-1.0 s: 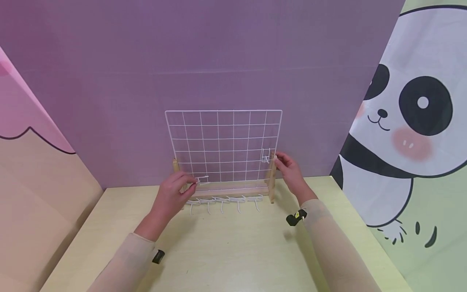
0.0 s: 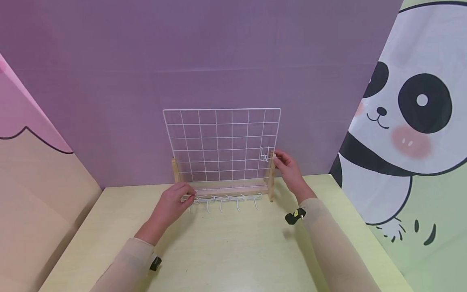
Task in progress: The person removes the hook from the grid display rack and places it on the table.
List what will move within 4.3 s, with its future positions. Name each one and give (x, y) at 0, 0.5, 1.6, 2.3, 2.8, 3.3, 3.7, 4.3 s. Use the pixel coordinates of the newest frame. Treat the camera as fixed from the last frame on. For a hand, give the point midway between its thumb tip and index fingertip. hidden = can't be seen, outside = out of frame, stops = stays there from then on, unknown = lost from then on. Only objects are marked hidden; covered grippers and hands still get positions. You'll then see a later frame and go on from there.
white metal hook: (198, 194) (198, 200) (199, 206) (198, 206) (200, 207) (200, 206) (200, 206) hidden
left hand: (190, 195) (190, 199) (190, 206) (192, 210) (193, 212) (193, 212) (193, 210) (206, 197)

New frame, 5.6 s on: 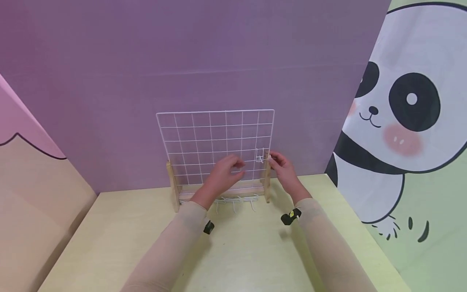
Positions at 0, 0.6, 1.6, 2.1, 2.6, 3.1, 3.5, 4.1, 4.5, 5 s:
white metal hook: (259, 158) (260, 157) (260, 158) (260, 158) (260, 155) (260, 154) (252, 156) (243, 160) (237, 164) (229, 169)
left hand: (239, 169) (254, 164) (257, 163) (256, 162) (254, 158) (252, 157) (245, 160) (237, 163) (229, 168) (221, 173)

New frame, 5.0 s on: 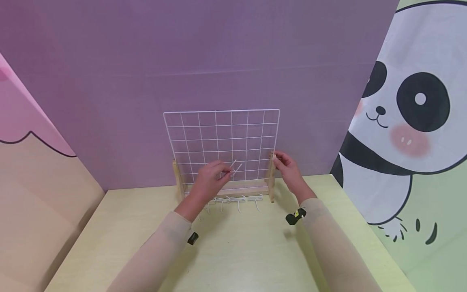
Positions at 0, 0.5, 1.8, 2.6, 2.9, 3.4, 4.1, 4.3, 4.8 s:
white metal hook: (233, 169) (225, 173) (217, 192) (217, 202) (218, 204) (219, 207) (220, 208) (221, 209) hidden
left hand: (226, 172) (217, 176) (208, 193) (208, 202) (209, 204) (210, 206) (213, 209) (213, 210) unknown

